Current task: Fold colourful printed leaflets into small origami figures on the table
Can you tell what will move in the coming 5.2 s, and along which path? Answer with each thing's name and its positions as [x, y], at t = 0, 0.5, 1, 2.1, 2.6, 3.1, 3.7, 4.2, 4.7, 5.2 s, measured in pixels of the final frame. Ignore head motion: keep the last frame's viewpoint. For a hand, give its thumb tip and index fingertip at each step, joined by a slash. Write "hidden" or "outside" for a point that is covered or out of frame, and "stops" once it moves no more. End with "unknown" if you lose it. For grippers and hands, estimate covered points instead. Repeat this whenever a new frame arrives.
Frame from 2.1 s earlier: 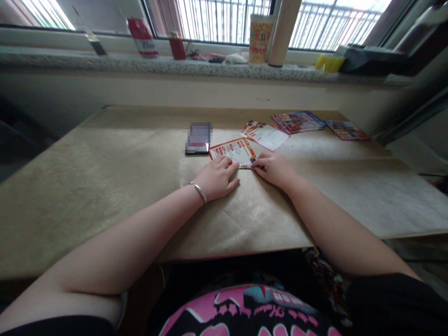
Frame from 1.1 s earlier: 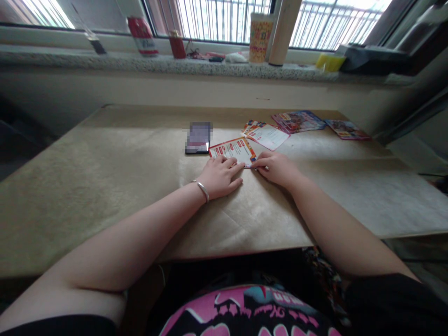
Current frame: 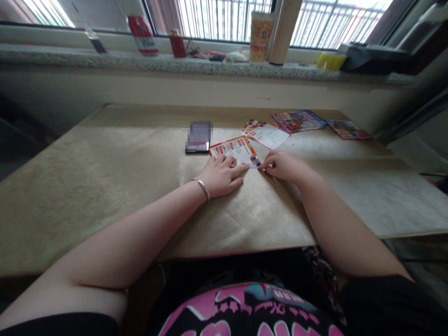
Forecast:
red-bordered white printed leaflet: [238, 152] [238, 152] [237, 152] [238, 155] [237, 155] [238, 155] [238, 155] [240, 155] [246, 161] [245, 162]
left hand: [244, 180]/[248, 167] [244, 180]/[248, 167] [242, 181]/[248, 167] [226, 160]/[228, 166] [219, 158]/[219, 162] [219, 159]/[218, 165] [218, 162]/[218, 165] [236, 179]/[239, 164] [235, 179]/[241, 174] [235, 178]/[239, 168]
right hand: [265, 169]/[258, 170] [273, 166]/[266, 169] [256, 170]/[248, 171] [257, 172]/[249, 174] [258, 173]/[249, 174] [263, 174]/[254, 174] [273, 174]/[263, 177] [266, 175]/[258, 179] [265, 166]/[254, 160] [260, 172]/[256, 174]

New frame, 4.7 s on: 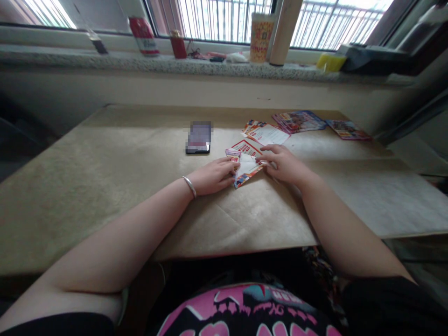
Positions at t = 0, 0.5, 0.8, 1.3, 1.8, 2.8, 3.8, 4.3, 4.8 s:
red-bordered white printed leaflet: [246, 161] [245, 162] [246, 162] [247, 160] [251, 161] [258, 163] [253, 167] stops
right hand: [265, 166]/[254, 160] [260, 172]/[257, 174] [259, 176]/[260, 178] [262, 178]/[256, 176] [261, 165]/[263, 171] [267, 164]/[267, 165] [255, 166]/[256, 168] stops

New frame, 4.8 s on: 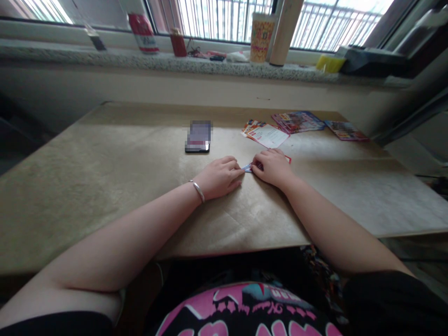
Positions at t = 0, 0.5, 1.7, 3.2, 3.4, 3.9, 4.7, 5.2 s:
red-bordered white printed leaflet: [252, 165] [252, 167] [251, 167] [249, 152] stops
left hand: [240, 183]/[245, 174] [241, 181]/[243, 174] [235, 175]/[239, 177] [239, 185]/[248, 176] [240, 186]/[247, 177] stops
right hand: [252, 166]/[254, 167] [252, 166]/[255, 168] [252, 167]/[255, 168] [253, 166]/[247, 167] [253, 166]/[248, 167] [247, 167]/[250, 165] [261, 157]/[261, 157] [265, 153]/[266, 154]

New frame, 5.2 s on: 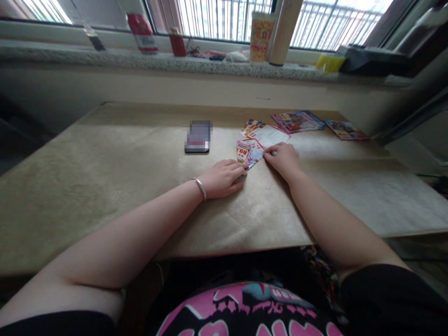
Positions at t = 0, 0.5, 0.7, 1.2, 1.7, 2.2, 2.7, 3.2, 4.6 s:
left hand: [243, 185]/[246, 177] [243, 186]/[246, 177] [242, 180]/[243, 176] [237, 171]/[243, 174] [233, 177]/[235, 174] [231, 180]/[235, 174] [227, 174]/[234, 172] [219, 173]/[226, 173] [227, 174]/[237, 173]
right hand: [265, 153]/[266, 153] [269, 151]/[269, 152] [266, 153]/[264, 152] [249, 172]/[243, 173] [249, 173]/[242, 174] [252, 172]/[243, 174] [257, 170]/[248, 173] [257, 170]/[249, 173] [245, 172]/[237, 171]

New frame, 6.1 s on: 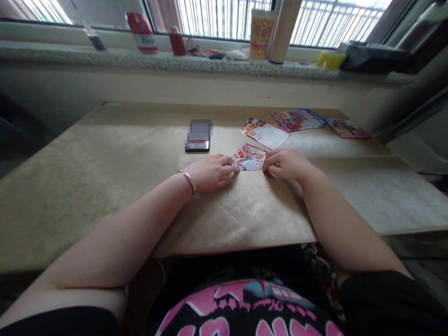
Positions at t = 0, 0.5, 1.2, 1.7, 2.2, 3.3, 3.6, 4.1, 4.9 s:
left hand: [232, 181]/[239, 171] [236, 178]/[244, 173] [234, 178]/[240, 165] [237, 180]/[240, 167] [236, 177]/[238, 168] [231, 162]/[233, 149] [229, 158]/[227, 167] [227, 168]/[226, 170] [225, 169]/[226, 168]
right hand: [270, 167]/[264, 172] [257, 161]/[253, 156] [256, 159]/[253, 154] [265, 153]/[264, 163] [259, 169]/[262, 168] [253, 177]/[249, 158] [255, 173]/[252, 156] [258, 170]/[256, 155] [246, 179]/[246, 167]

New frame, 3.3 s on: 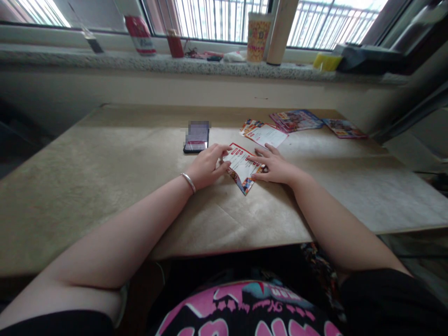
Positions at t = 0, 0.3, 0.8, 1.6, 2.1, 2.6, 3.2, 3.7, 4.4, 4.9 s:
red-bordered white printed leaflet: [243, 165] [243, 163] [242, 162] [239, 160] [240, 158] [237, 158] [237, 156] [236, 157] [238, 152] [238, 153]
left hand: [229, 163]/[231, 150] [227, 159]/[225, 167] [225, 169]/[224, 171] [223, 170]/[224, 169] [229, 177]/[233, 173] [234, 186]/[244, 177] [232, 178]/[238, 171] [235, 183]/[237, 168] [231, 171]/[241, 170] [226, 172]/[233, 174]
right hand: [251, 177]/[248, 159] [253, 174]/[250, 157] [256, 170]/[254, 155] [244, 180]/[244, 168] [252, 176]/[247, 164] [255, 172]/[245, 166] [256, 169]/[248, 168] [256, 168]/[250, 170] [245, 164]/[251, 161] [261, 161]/[260, 161]

